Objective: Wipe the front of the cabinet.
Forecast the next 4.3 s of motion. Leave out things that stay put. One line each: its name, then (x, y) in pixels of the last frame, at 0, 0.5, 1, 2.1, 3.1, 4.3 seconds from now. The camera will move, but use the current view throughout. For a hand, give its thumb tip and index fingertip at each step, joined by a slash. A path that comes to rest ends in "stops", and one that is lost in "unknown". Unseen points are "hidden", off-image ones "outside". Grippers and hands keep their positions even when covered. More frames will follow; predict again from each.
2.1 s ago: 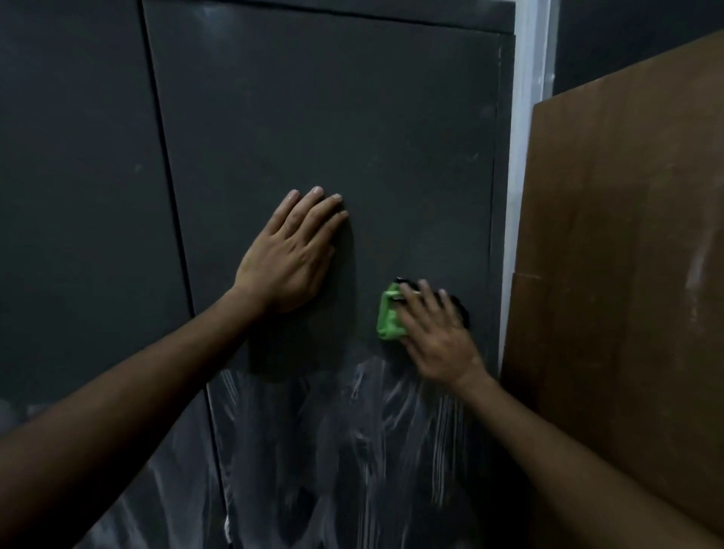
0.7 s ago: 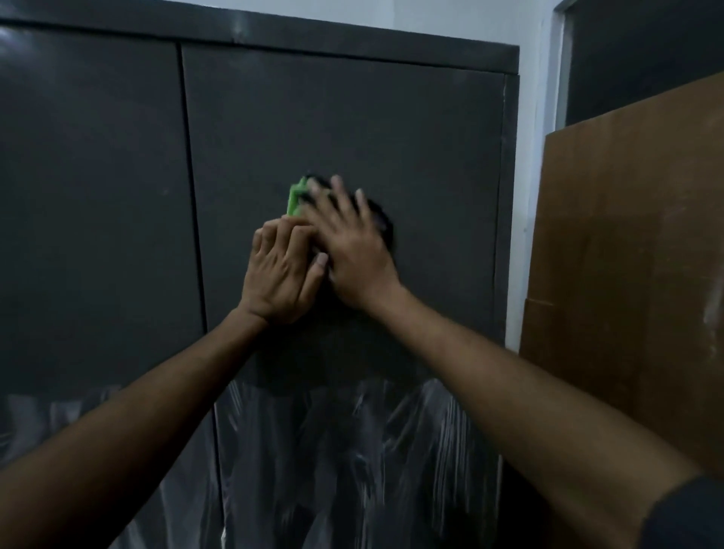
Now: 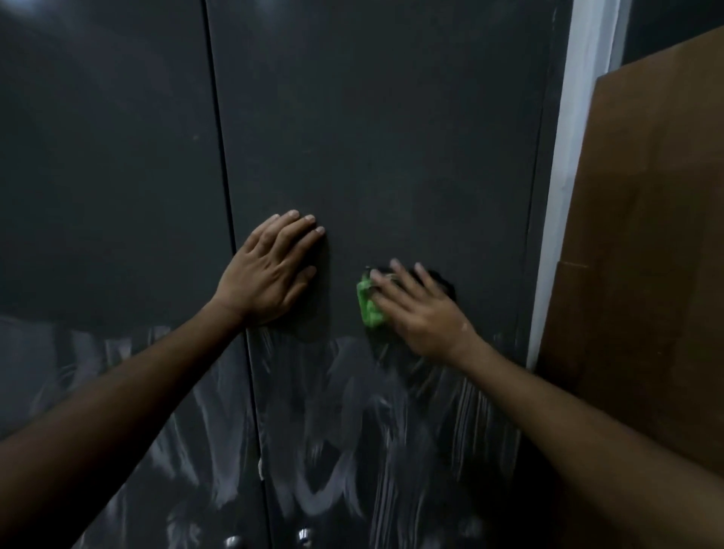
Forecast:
green microfiber cloth with black trim: (387, 295) (391, 266) (349, 271) (249, 369) (253, 291) (145, 367)
left hand: (310, 264)/(313, 222) (308, 259)/(311, 220) (306, 257)/(311, 220) (202, 312)/(205, 294) (242, 332)/(229, 301) (123, 382)/(144, 348)
right hand: (385, 309)/(370, 283) (395, 275)/(383, 256) (352, 282)/(342, 265) (268, 386)/(246, 371) (270, 274)/(269, 264) (217, 246)/(230, 212)

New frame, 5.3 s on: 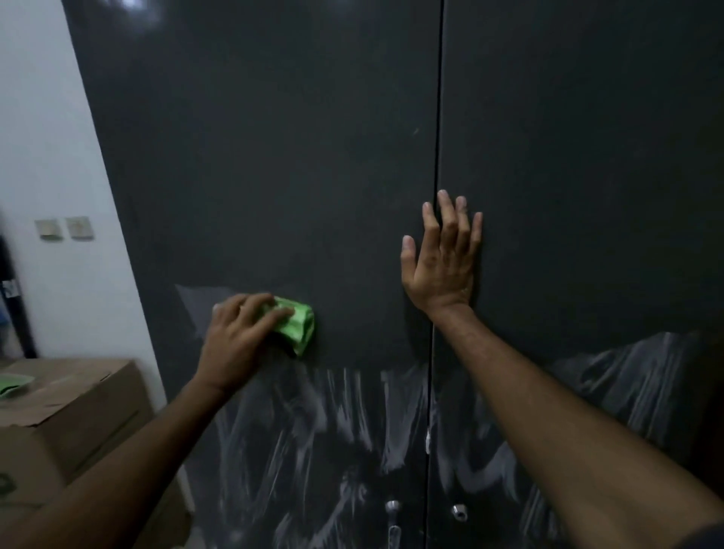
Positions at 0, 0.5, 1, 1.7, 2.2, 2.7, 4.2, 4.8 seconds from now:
green microfiber cloth with black trim: (283, 321) (240, 320) (230, 305) (241, 278) (253, 299) (257, 300) (390, 438) (362, 508)
left hand: (271, 330)/(284, 305) (217, 335)/(230, 307) (212, 316)/(224, 286) (230, 294)/(234, 267) (237, 314)/(245, 287) (238, 317)/(244, 288) (359, 420)/(373, 416) (355, 498)/(357, 466)
right hand: (411, 234)/(434, 203) (411, 238)/(434, 204) (379, 254)/(374, 216) (376, 257)/(373, 218) (377, 256)/(374, 219) (376, 257)/(374, 220) (409, 421)/(390, 421) (379, 502)/(391, 467)

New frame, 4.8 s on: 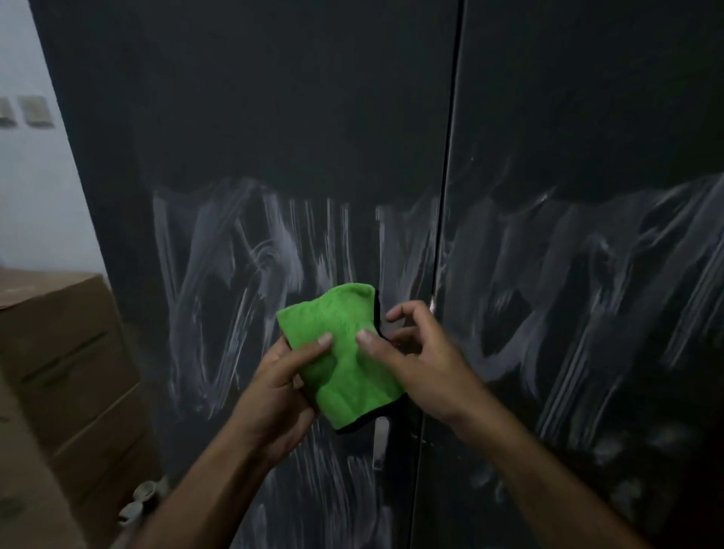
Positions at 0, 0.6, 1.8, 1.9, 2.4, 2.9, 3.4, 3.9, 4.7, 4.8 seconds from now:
green microfiber cloth with black trim: (342, 357) (339, 454) (210, 318) (184, 295) (156, 195) (225, 198) (258, 220) (279, 257) (356, 225) (350, 262)
left hand: (333, 342)/(339, 319) (323, 469)/(306, 404) (203, 312)/(190, 297) (179, 286)/(128, 259) (147, 200)/(126, 156) (232, 221)/(225, 185) (248, 240)/(261, 215) (262, 274)/(280, 250) (341, 240)/(358, 220) (331, 278)/(355, 258)
right hand: (365, 332)/(384, 314) (373, 444)/(379, 409) (328, 388)/(353, 352) (353, 332)/(374, 300) (373, 172)/(391, 149) (366, 176)/(393, 146) (372, 176)/(392, 137) (384, 176)/(391, 140) (400, 175)/(400, 139) (408, 181)/(403, 148)

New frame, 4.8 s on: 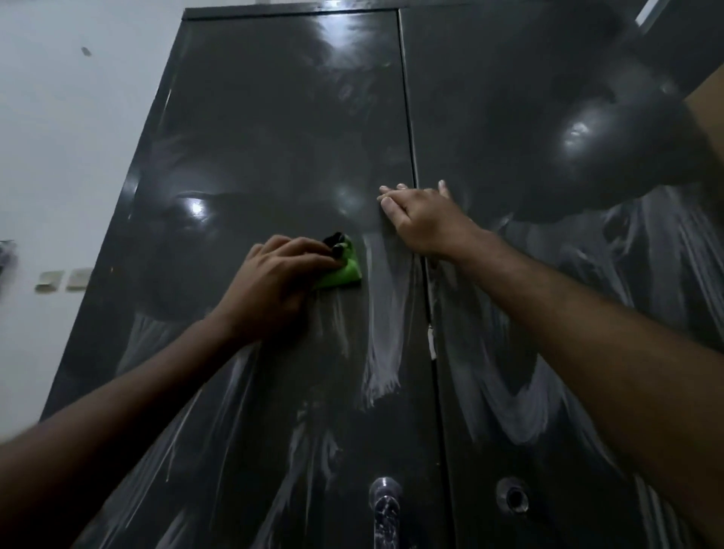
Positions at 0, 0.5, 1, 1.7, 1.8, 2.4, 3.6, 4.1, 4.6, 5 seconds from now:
green microfiber cloth with black trim: (336, 264) (377, 277) (401, 265) (447, 225) (459, 219) (496, 191) (538, 258) (614, 218) (659, 201) (673, 211)
left hand: (316, 280)/(341, 261) (361, 293)/(388, 274) (385, 277)/(404, 259) (436, 231)/(430, 197) (466, 229)/(440, 199) (425, 235)/(426, 215) (442, 249)/(439, 218) stops
right hand: (385, 200)/(380, 195) (466, 216)/(457, 201) (473, 226)/(460, 208) (462, 220)/(472, 214) (446, 211)/(463, 210) (516, 198)/(504, 163) (558, 265)/(542, 244) (642, 229)/(617, 210) (694, 215)/(665, 188) (699, 225)/(683, 204)

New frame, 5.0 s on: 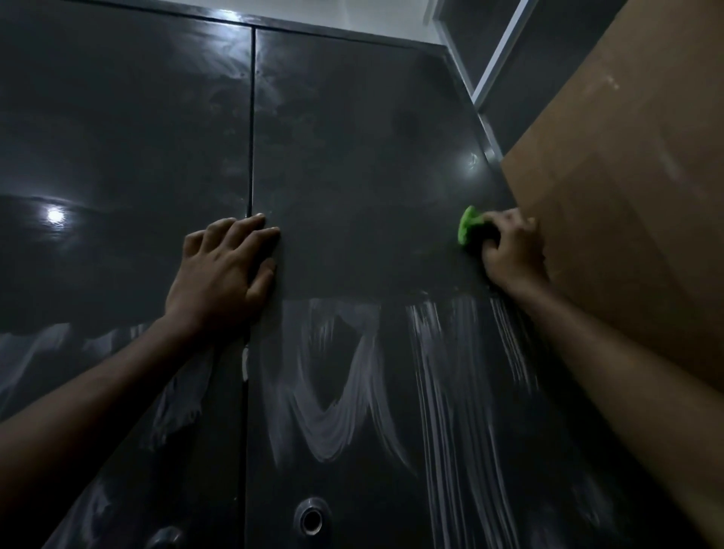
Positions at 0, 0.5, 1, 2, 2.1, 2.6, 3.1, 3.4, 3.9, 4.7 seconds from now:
green microfiber cloth with black trim: (476, 230) (483, 231) (482, 232) (486, 313) (510, 331) (530, 311) (489, 310) (505, 322) (465, 303) (407, 355)
left hand: (271, 263)/(273, 232) (273, 265)/(274, 234) (273, 265)/(274, 235) (272, 264)/(274, 233) (272, 264)/(274, 233) (255, 360)/(259, 307) (244, 433)/(221, 354) stops
right hand: (492, 241)/(483, 224) (500, 232)/(488, 225) (500, 246)/(489, 227) (503, 330)/(487, 298) (525, 345)/(509, 315) (546, 329)/(537, 307) (509, 336)/(497, 306) (526, 342)/(514, 316) (472, 327)/(473, 303) (416, 377)/(415, 336)

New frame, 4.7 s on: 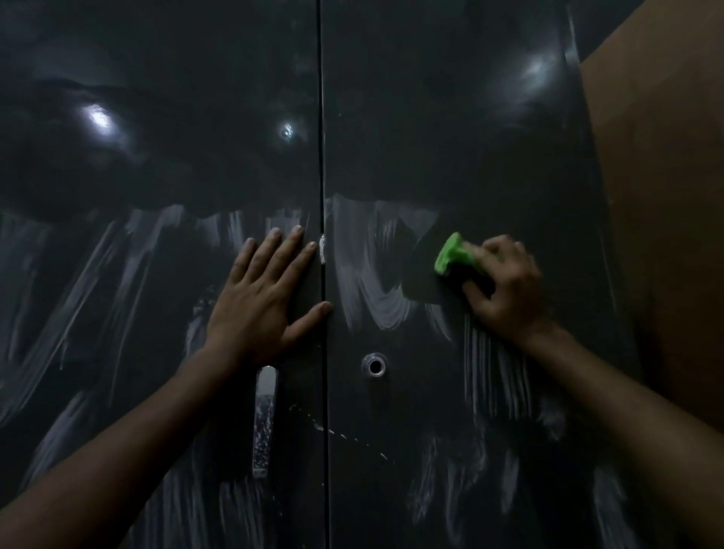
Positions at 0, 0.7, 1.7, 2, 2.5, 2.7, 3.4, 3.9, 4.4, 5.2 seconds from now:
green microfiber cloth with black trim: (458, 258) (363, 265) (329, 302) (300, 245) (270, 195) (309, 235) (227, 283) (206, 273) (174, 287) (175, 228)
left hand: (324, 302)/(304, 242) (323, 303)/(304, 243) (277, 265)/(279, 232) (306, 258)/(293, 253) (249, 217)/(260, 172) (292, 252)/(312, 220) (207, 304)/(231, 269) (188, 294)/(209, 260) (159, 309)/(182, 274) (161, 251)/(169, 212)
right hand: (465, 276)/(467, 243) (371, 286)/(368, 246) (335, 316)/(326, 288) (303, 243)/(302, 250) (357, 204)/(368, 188) (363, 203)/(371, 189) (357, 209)/(369, 191) (316, 206)/(324, 186) (314, 206)/(326, 185) (297, 210)/(324, 187)

